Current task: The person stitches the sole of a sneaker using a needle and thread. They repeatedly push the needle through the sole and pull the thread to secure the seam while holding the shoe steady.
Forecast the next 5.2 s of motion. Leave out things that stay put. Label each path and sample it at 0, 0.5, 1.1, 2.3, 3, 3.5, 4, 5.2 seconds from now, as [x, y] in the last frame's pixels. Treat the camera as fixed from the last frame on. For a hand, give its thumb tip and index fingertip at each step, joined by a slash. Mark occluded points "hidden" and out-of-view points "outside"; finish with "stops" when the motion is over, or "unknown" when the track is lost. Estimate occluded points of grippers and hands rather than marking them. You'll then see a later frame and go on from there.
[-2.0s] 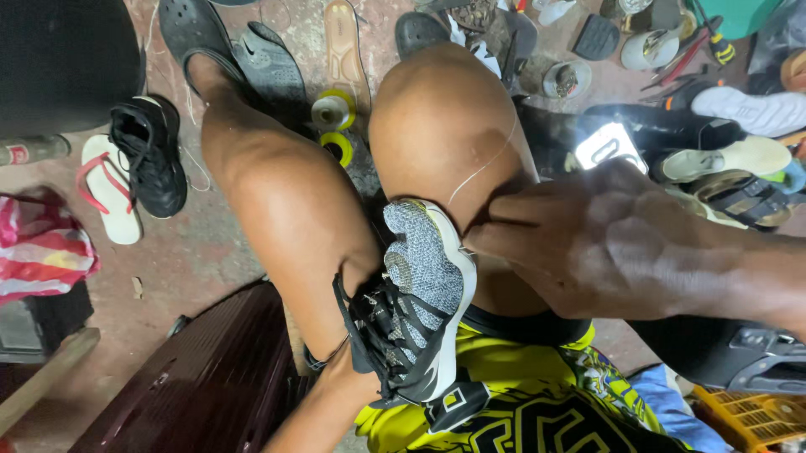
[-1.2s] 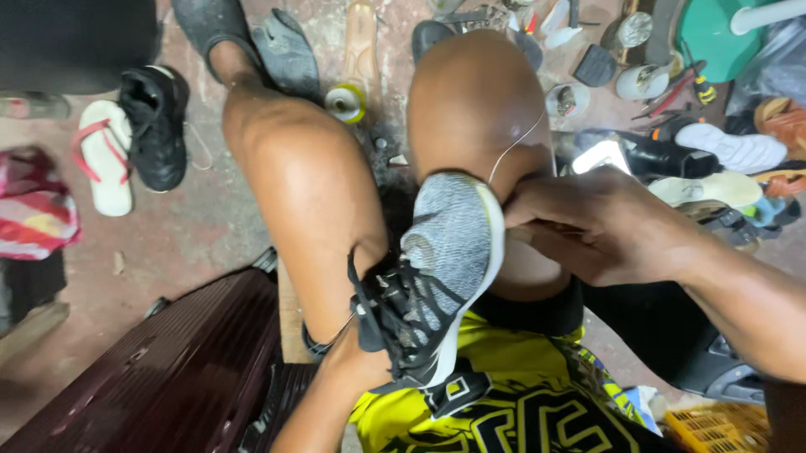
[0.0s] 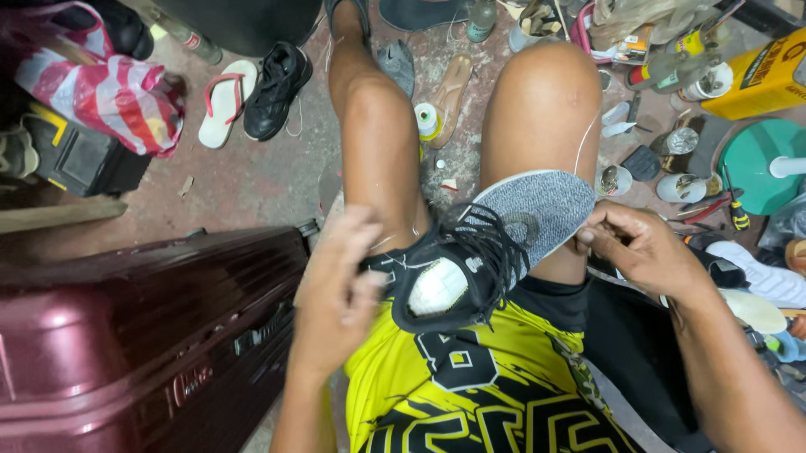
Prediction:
grey knit sneaker with black laces: [491, 252] [477, 242] [466, 256] [463, 254] [445, 249] [430, 253] [420, 239] [413, 249]
wooden-handled stitching awl: [589, 239] [580, 236] [585, 261] hidden hidden hidden hidden [583, 218]
white stitching thread: [583, 141] [576, 141] [561, 169] [572, 188] [546, 186] [518, 193] [508, 178] [501, 238]
left hand: [367, 272]/[361, 229] [368, 313]/[366, 309] [427, 278]/[440, 259] [451, 274]/[462, 266] [444, 266]/[452, 262] [435, 268]/[442, 263] [422, 231]/[440, 231] [360, 268]/[377, 255]
right hand: [586, 236]/[579, 238] [574, 246]/[564, 237] [565, 262]/[555, 250] [544, 244]/[534, 233] [537, 228]/[526, 214] [538, 229]/[543, 224] [553, 224]/[554, 213] [574, 225]/[625, 222]

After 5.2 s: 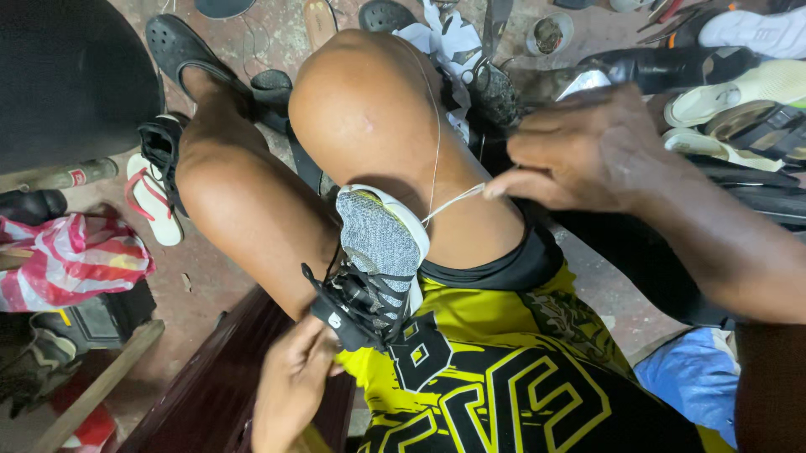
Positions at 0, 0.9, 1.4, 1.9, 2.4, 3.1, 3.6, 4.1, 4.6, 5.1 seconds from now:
grey knit sneaker with black laces: [374, 267] [381, 237] [363, 253] [364, 250] [381, 265] [382, 254] [373, 260] [375, 263] [379, 261] [397, 243]
wooden-handled stitching awl: [494, 186] [476, 219] [500, 209] [527, 197] [559, 183] [493, 205] [459, 216] [496, 224] [443, 205] [459, 187]
white stitching thread: [451, 201] [437, 233] [450, 254] [458, 263] [480, 241] [483, 161] [434, 220] [443, 224] [434, 203] [453, 185]
left hand: [330, 331]/[338, 309] [414, 278]/[403, 233] [465, 270]/[433, 201] [479, 281]/[433, 198] [312, 325]/[281, 292] [339, 320]/[334, 317] [326, 320]/[329, 316] [329, 322]/[332, 332] [314, 343]/[313, 380] [312, 349]/[305, 353]
right hand: [488, 201]/[540, 165] [456, 248]/[449, 214] [459, 224]/[459, 218] [574, 159]/[567, 128] [561, 188]/[517, 155] [705, 58]/[716, 35] [483, 218]/[475, 210] [482, 245]/[468, 221] [400, 245]/[389, 186] [420, 232]/[412, 169]

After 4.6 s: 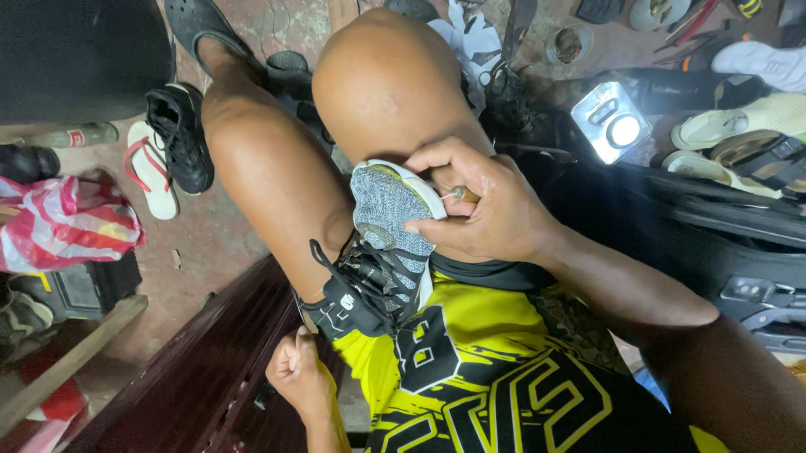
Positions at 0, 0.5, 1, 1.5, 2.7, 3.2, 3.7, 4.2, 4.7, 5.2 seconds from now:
grey knit sneaker with black laces: [388, 245] [406, 231] [389, 243] [378, 256] [386, 258] [389, 251] [390, 254] [394, 252] [402, 251] [383, 253]
wooden-handled stitching awl: [461, 193] [479, 176] [463, 194] [497, 203] [440, 199] [486, 189] [473, 148] [459, 169] [467, 178] [510, 173]
white stitching thread: [446, 195] [468, 177] [446, 195] [433, 215] [423, 204] [434, 173] [446, 139] [460, 101] [464, 107] [424, 172]
left hand: [307, 329]/[303, 366] [306, 333]/[298, 337] [359, 277]/[375, 283] [361, 290]/[361, 280] [352, 290]/[368, 284] [348, 283]/[371, 275] [328, 311]/[335, 295] [417, 215]/[382, 159] [410, 201]/[392, 164] [371, 216]/[375, 197]
right hand: [413, 230]/[409, 169] [434, 219]/[433, 154] [417, 239]/[414, 167] [476, 267]/[434, 150] [406, 221]/[392, 184] [478, 166]/[475, 182] [428, 179]/[437, 172] [420, 194]/[415, 162] [425, 190]/[428, 170] [499, 138]/[467, 142]

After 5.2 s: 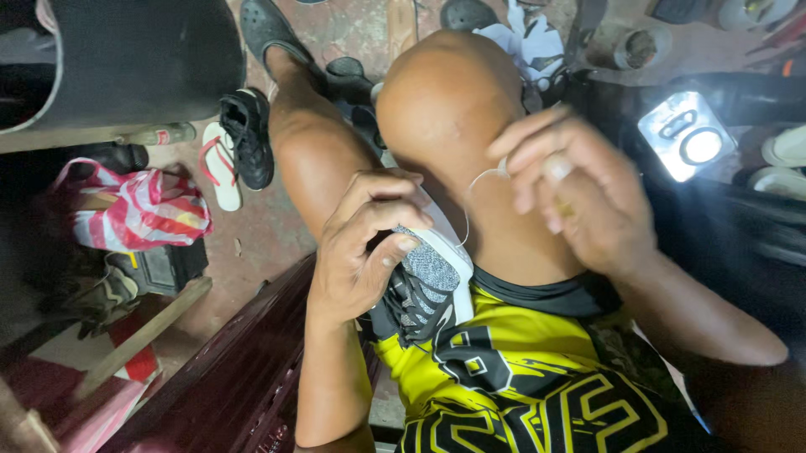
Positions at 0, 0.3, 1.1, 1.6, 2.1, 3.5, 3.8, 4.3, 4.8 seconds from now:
grey knit sneaker with black laces: [426, 271] [412, 268] [410, 266] [415, 259] [417, 253] [426, 249] [428, 237] [425, 237] [438, 247]
wooden-handled stitching awl: [562, 201] hidden hidden hidden hidden [504, 212] [492, 204] [506, 193] [550, 203]
white stitching thread: [471, 195] [482, 203] [512, 167] [512, 167] [512, 167] [512, 167] [467, 207] [408, 259] [363, 299]
left hand: [416, 236]/[421, 217] [390, 242]/[400, 227] [373, 250]/[387, 234] [413, 260]/[396, 220] [413, 256]/[394, 219] [448, 232]/[407, 174] [457, 225]/[419, 161] [453, 214]/[415, 154] [389, 308]/[400, 306]
right hand: [552, 165]/[518, 166] [575, 175]/[539, 175] [470, 259]/[433, 244] [477, 251]/[436, 234] [490, 256]/[435, 229] [515, 226]/[457, 206] [499, 212]/[467, 207] [491, 203]/[471, 191] [520, 212]/[496, 201]

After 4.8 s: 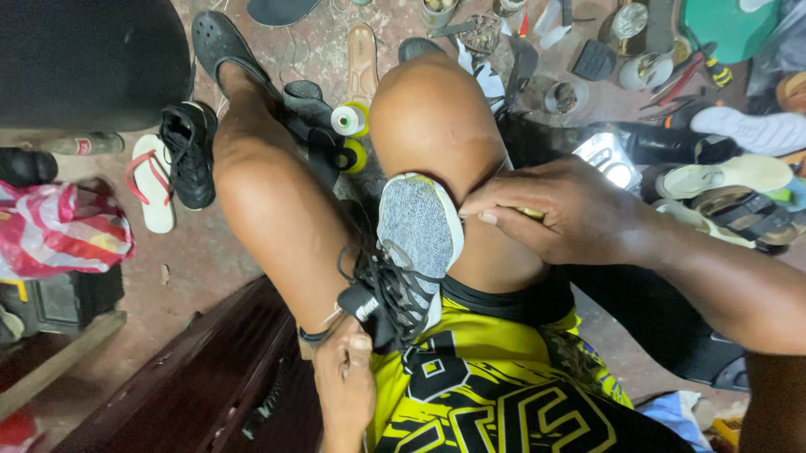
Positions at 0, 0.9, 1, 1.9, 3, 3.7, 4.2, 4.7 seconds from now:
grey knit sneaker with black laces: [405, 262] [424, 244] [424, 244] [437, 251] [442, 242] [455, 227] [442, 214] [443, 201]
wooden-handled stitching awl: [519, 211] hidden hidden hidden hidden [545, 204] [554, 178] [542, 177]
white stitching thread: [332, 315] [339, 308] [339, 308] [339, 308] [339, 308] [339, 308] [339, 308] [348, 299]
left hand: [358, 325]/[366, 324] [420, 327]/[437, 268] [424, 328]/[433, 264] [462, 332]/[462, 259] [444, 327]/[458, 265] [403, 280]/[450, 255] [388, 328]/[418, 271] [319, 324]/[320, 324]
right hand: [493, 220]/[470, 210] [541, 237]/[517, 219] [537, 236]/[514, 217] [547, 233]/[540, 219] [542, 228]/[551, 229] [533, 221]/[542, 192] [451, 267]/[452, 249] [466, 213]/[483, 226]

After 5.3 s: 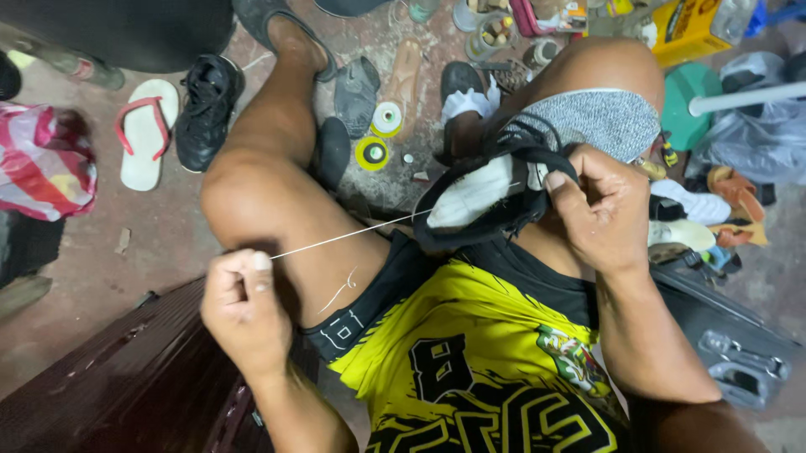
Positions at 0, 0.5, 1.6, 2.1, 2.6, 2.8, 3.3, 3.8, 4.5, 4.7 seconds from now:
grey knit sneaker with black laces: [535, 166] [543, 165] [541, 169] [530, 173] [469, 205] [430, 218] [433, 215] [438, 222] [435, 232] [434, 234]
wooden-handled stitching awl: [652, 169] [662, 173] [654, 179] [643, 178] [583, 188] [608, 170] [579, 185] [594, 188] hidden hidden
white stitching thread: [346, 235] [329, 209] [314, 224] [315, 258] [300, 269] [296, 270] [302, 263] [290, 255] stops
left hand: [261, 252]/[263, 262] [238, 209]/[231, 218] [459, 235]/[456, 228] [453, 227]/[456, 228] [431, 243]/[429, 241] [425, 241]/[424, 238] [431, 245]/[432, 242] [431, 237]/[433, 234] [417, 244]/[423, 238] [414, 248]/[420, 242]
right hand: [556, 177]/[565, 198] [563, 182]/[577, 205] [531, 198]/[558, 210] [504, 210]/[531, 220] [507, 252]/[516, 242] [620, 198]/[617, 167] [593, 197]/[576, 181] [615, 202]/[605, 186] [626, 208]/[610, 192] [632, 211]/[614, 198]

